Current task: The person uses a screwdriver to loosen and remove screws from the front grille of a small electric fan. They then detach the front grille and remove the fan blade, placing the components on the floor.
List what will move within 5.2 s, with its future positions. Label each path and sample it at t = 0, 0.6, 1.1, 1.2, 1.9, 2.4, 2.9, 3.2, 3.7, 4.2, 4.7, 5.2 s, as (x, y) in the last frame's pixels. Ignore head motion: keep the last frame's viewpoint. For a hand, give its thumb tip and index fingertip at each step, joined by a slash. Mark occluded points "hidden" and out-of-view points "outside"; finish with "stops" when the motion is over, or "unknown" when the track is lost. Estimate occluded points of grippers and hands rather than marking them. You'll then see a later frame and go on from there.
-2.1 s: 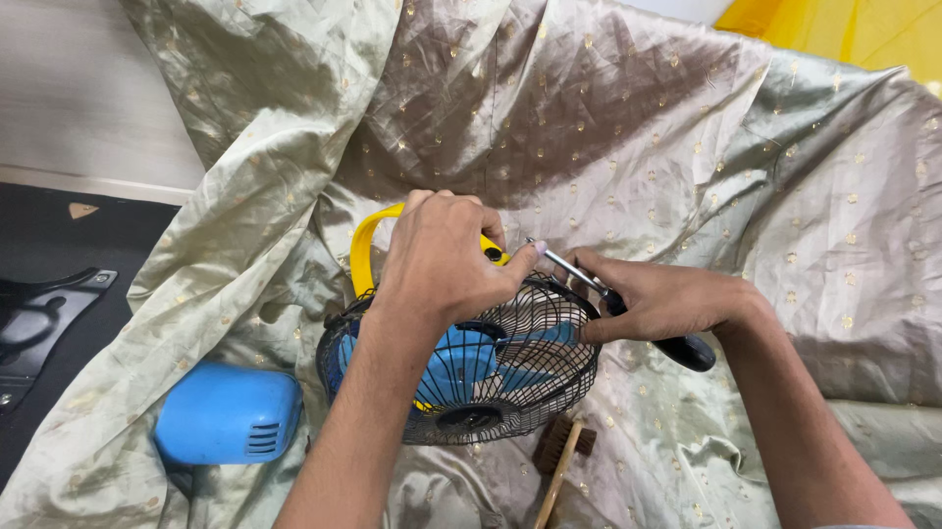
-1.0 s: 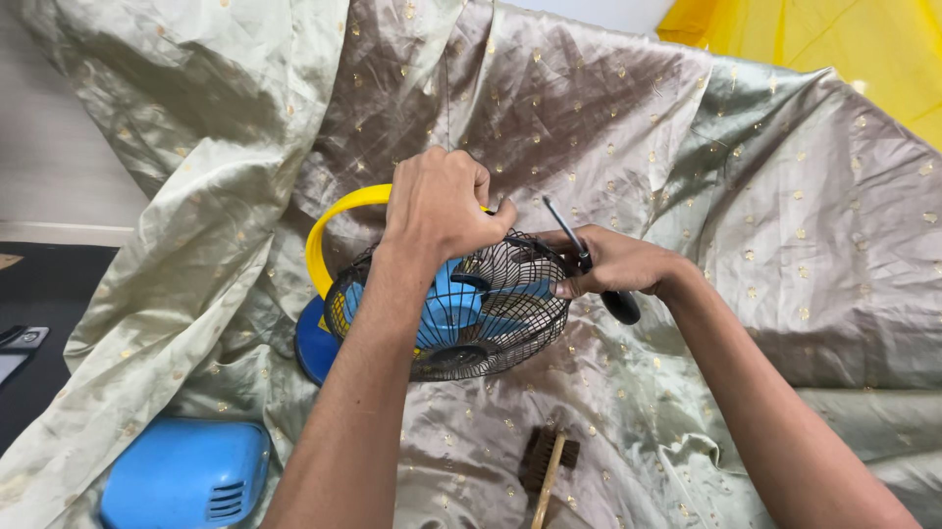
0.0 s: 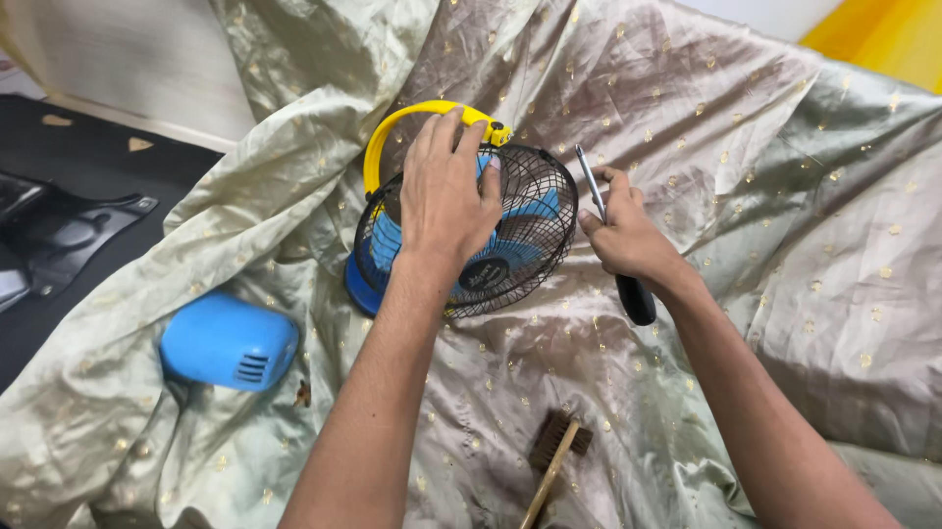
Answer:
small electric fan with black grille and yellow arm: (459, 223) (479, 233) (503, 215) (493, 210) (514, 205) (630, 226) (626, 217) (596, 209) (611, 209) (596, 224) (634, 231) (695, 270)
screwdriver with black handle: (614, 238) (582, 253) (607, 225) (618, 225) (669, 241) (777, 293) (760, 270) (761, 263) (755, 246) (740, 235) (800, 263) (909, 344)
left hand: (493, 163)/(476, 119) (547, 172)/(539, 185) (517, 116)/(490, 114) (493, 101)/(450, 105) (561, 93)/(538, 111) (713, 139)/(691, 144) (702, 214)/(679, 154) (677, 197)/(625, 160) (658, 184)/(615, 143) (647, 146)/(600, 161) (707, 127)/(678, 152) (813, 184)/(792, 205)
right hand: (577, 206)/(593, 160) (543, 248)/(542, 209) (607, 235)/(598, 250) (620, 239)/(605, 244) (668, 249)/(653, 221) (781, 301)/(768, 273) (763, 271)/(748, 251) (766, 275)/(747, 251) (756, 262)/(744, 237) (742, 252)/(733, 224) (804, 281)/(794, 253) (905, 357)/(890, 328)

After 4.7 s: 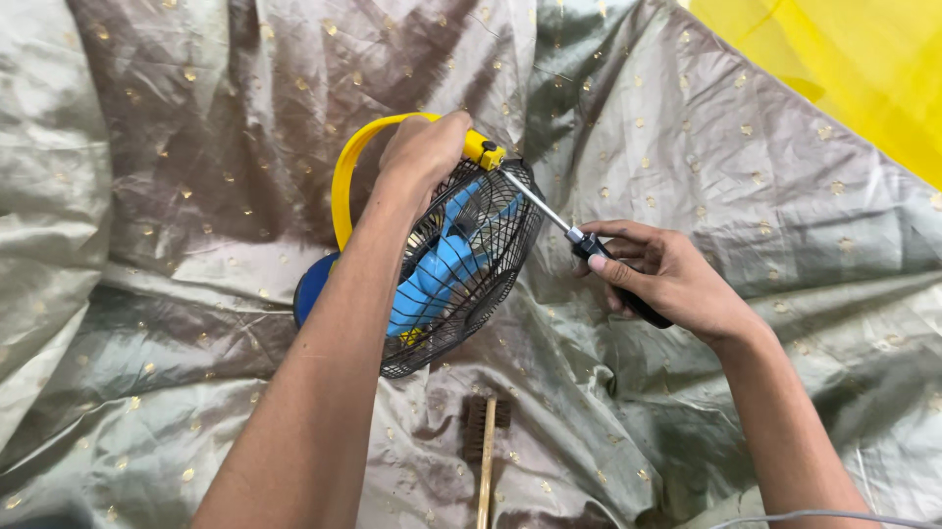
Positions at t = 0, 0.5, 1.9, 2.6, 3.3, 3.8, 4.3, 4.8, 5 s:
small electric fan with black grille and yellow arm: (434, 253) (504, 271) (477, 270) (454, 257) (457, 267) (409, 308) stops
screwdriver with black handle: (583, 245) (678, 292) (612, 268) (543, 169) (552, 212) (366, 348) (264, 493) (293, 457) (348, 395)
left hand: (460, 123)/(445, 150) (567, 158)/(558, 176) (515, 164)/(509, 173) (477, 182)/(470, 182) (509, 209)/(502, 203) (264, 344)/(251, 343) (148, 503)/(140, 524) (177, 474)/(166, 472) (247, 351)/(237, 348)
right hand: (591, 265)/(575, 233) (680, 309)/(661, 278) (614, 283)/(599, 259) (501, 174)/(507, 195) (516, 224)/(514, 232) (342, 381)/(328, 352) (257, 517)/(246, 492) (286, 481)/(270, 456) (357, 394)/(336, 388)

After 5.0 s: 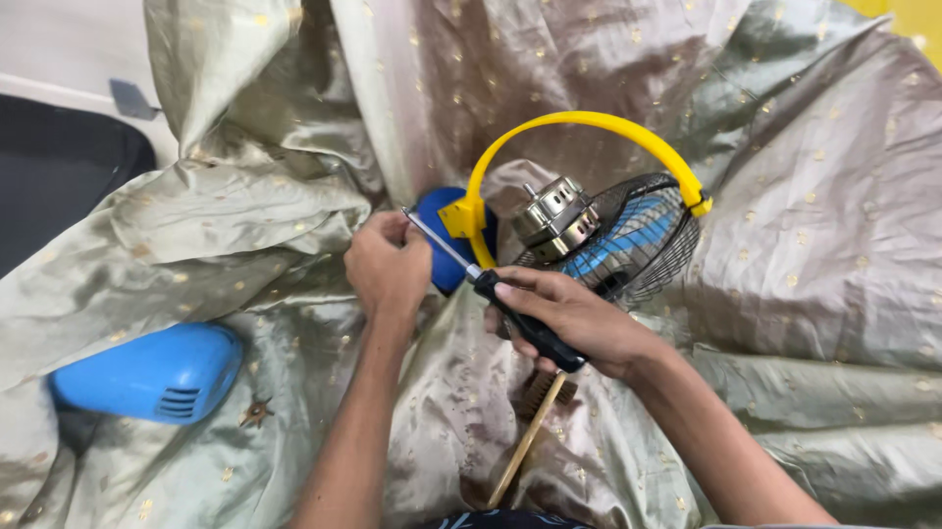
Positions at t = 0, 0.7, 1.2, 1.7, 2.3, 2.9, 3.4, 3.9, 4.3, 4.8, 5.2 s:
small electric fan with black grille and yellow arm: (596, 228) (603, 258) (601, 256) (639, 247) (703, 270) (676, 248) (682, 230) (682, 246) (684, 240) (690, 238) (692, 232)
screwdriver with black handle: (492, 288) (708, 316) (718, 313) (811, 231) (889, 157) (819, 123) (929, 164) (821, 294) (801, 307) (795, 306) (808, 301)
left hand: (414, 222)/(404, 217) (630, 259)/(619, 244) (650, 285)/(596, 224) (667, 238)/(603, 212) (714, 228)/(696, 250) (722, 234)/(674, 161) (703, 224)/(654, 153) (763, 205)/(771, 146) (757, 205)/(783, 165) stops
right hand: (505, 288)/(480, 280) (690, 318)/(692, 324) (682, 309)/(690, 311) (748, 278)/(783, 258) (818, 201)/(865, 200) (789, 135)/(791, 161) (875, 170)/(869, 192) (819, 295)/(802, 295) (802, 307)/(779, 314) (797, 306)/(777, 318) (833, 292)/(770, 283)

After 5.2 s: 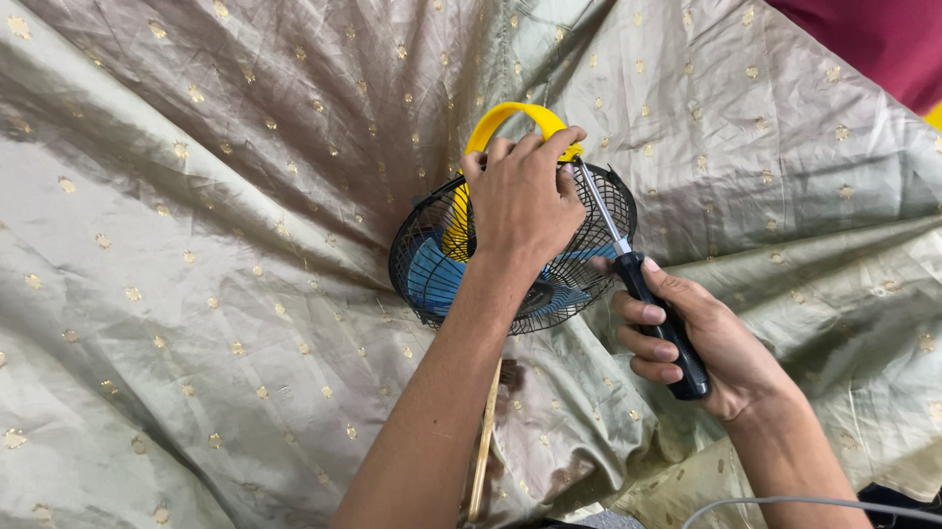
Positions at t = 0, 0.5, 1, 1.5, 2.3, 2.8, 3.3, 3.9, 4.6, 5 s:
screwdriver with black handle: (634, 276) (650, 263) (640, 256) (661, 256) (635, 277) (628, 270) (610, 269) (633, 268) (629, 252) (658, 259)
left hand: (565, 177)/(579, 132) (559, 175)/(573, 129) (555, 171)/(564, 123) (553, 173)/(564, 122) (553, 180)/(564, 130) (550, 185)/(561, 126) (555, 181)/(563, 124) (554, 185)/(560, 125) (554, 192)/(561, 133) (564, 185)/(524, 102)
right hand: (651, 262)/(598, 265) (642, 277)/(624, 262) (641, 275)/(623, 229) (699, 265)/(647, 264) (658, 280)/(619, 278) (659, 277)/(649, 287) (612, 287)/(601, 256) (658, 265)/(654, 281) (634, 283)/(635, 246) (660, 292)/(637, 257)

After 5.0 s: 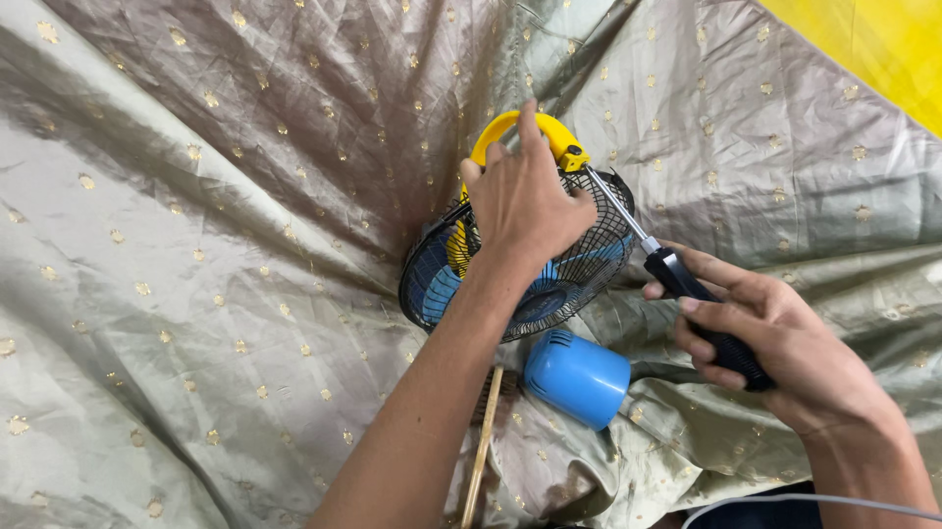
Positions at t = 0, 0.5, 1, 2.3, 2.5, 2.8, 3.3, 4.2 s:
screwdriver with black handle: (671, 272) (658, 260) (659, 281) (671, 266) (675, 271) (669, 265) (673, 247) (655, 247)
left hand: (576, 197)/(537, 115) (584, 196)/(548, 166) (588, 205)/(544, 173) (571, 202)/(567, 176) (579, 197)/(568, 178) (576, 208)/(564, 164) (571, 214)/(558, 162) (570, 226)/(544, 174)
right hand: (673, 305)/(650, 269) (658, 283)/(669, 260) (688, 271)/(652, 289) (726, 272)/(668, 283) (713, 278)/(646, 276) (706, 277)/(662, 288) (683, 293)/(701, 247) (681, 280)/(702, 255)

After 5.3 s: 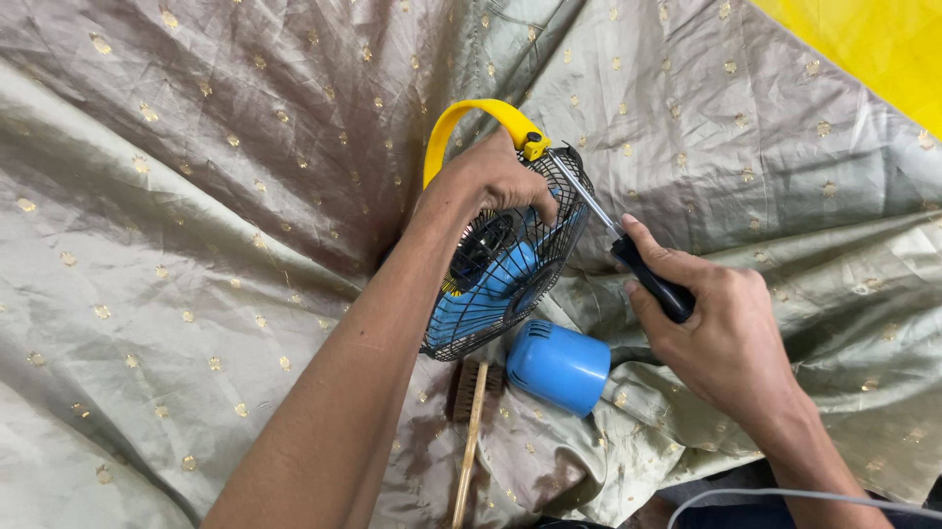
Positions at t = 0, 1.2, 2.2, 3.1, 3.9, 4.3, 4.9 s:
screwdriver with black handle: (624, 244) (629, 263) (655, 253) (642, 238) (658, 256) (650, 263) (634, 246)
left hand: (547, 218)/(527, 164) (554, 224)/(503, 145) (549, 121)/(536, 148) (545, 119)/(532, 147) (547, 134)/(537, 162) (546, 136)/(539, 157) (540, 126)/(526, 149)
right hand: (628, 285)/(627, 213) (643, 278)/(631, 290) (705, 254)/(688, 272) (653, 290)/(653, 235) (740, 262)/(659, 255) (682, 259)/(669, 277) (662, 282)/(675, 229)

